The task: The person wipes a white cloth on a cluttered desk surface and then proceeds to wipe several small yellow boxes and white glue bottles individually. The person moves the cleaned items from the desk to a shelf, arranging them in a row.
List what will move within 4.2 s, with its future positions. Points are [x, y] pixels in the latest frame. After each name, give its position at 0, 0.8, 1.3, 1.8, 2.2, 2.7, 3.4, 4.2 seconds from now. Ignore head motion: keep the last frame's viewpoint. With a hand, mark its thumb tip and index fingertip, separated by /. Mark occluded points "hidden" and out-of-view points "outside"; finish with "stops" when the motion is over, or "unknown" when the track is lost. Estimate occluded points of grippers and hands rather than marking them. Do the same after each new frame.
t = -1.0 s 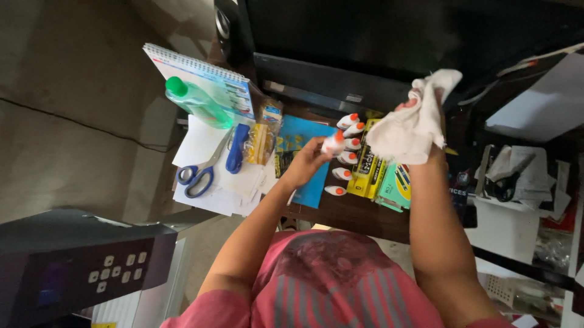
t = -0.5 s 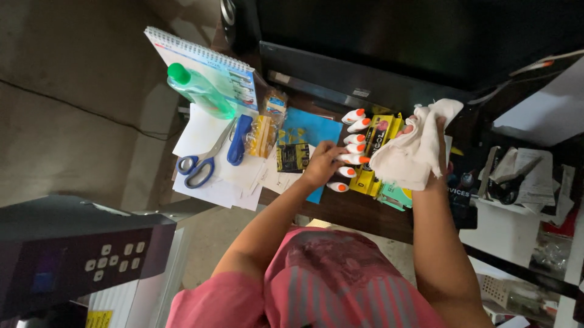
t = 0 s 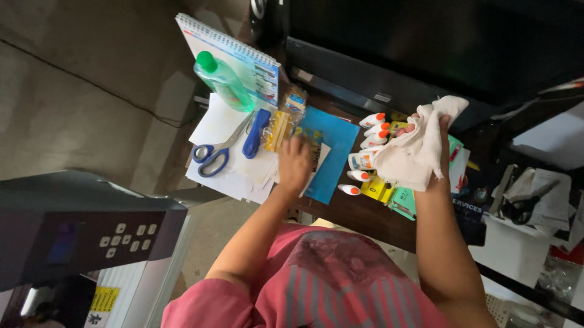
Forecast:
white cloth: [415, 148] [402, 137] [310, 146] [353, 109] [324, 114] [364, 113] [331, 144] [319, 152]
white notepad with green and yellow cover: [317, 160] [317, 160] [291, 162] [315, 146] [304, 137] [323, 131] [311, 131] [318, 119]
black, yellow and blue packet: [311, 149] [249, 140] stops
left hand: [314, 151]/[314, 143] [285, 158]/[268, 143] [316, 184]/[290, 151] [308, 164]/[285, 137] [303, 153]/[291, 135] [308, 152]/[298, 132] [306, 159]/[313, 136] [294, 140]/[310, 136]
right hand: [452, 116]/[420, 115] [424, 104]/[397, 103] [327, 133]/[339, 124] [343, 98]/[344, 101] [314, 109]/[328, 87] [369, 93]/[360, 92] [333, 115]/[336, 101] [323, 139]/[324, 133]

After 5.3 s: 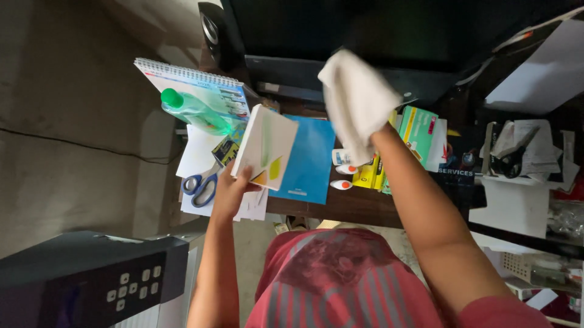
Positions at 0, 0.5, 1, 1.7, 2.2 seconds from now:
white cloth: [356, 100] [316, 131] [311, 149] [309, 124] [309, 124]
white notepad with green and yellow cover: [266, 147] [259, 146] [282, 148] [277, 152] [277, 152]
white glue bottle with orange cap: [346, 127] [346, 127] [346, 127] [353, 135] [371, 130]
left hand: [250, 166]/[253, 157] [256, 167]/[251, 164] [282, 171]/[270, 163] [333, 204]/[320, 160] [337, 190]/[341, 171]
right hand: [333, 91]/[335, 79] [323, 107]/[329, 102] [306, 125]/[310, 114] [358, 137]/[360, 132] [373, 125]/[368, 125]

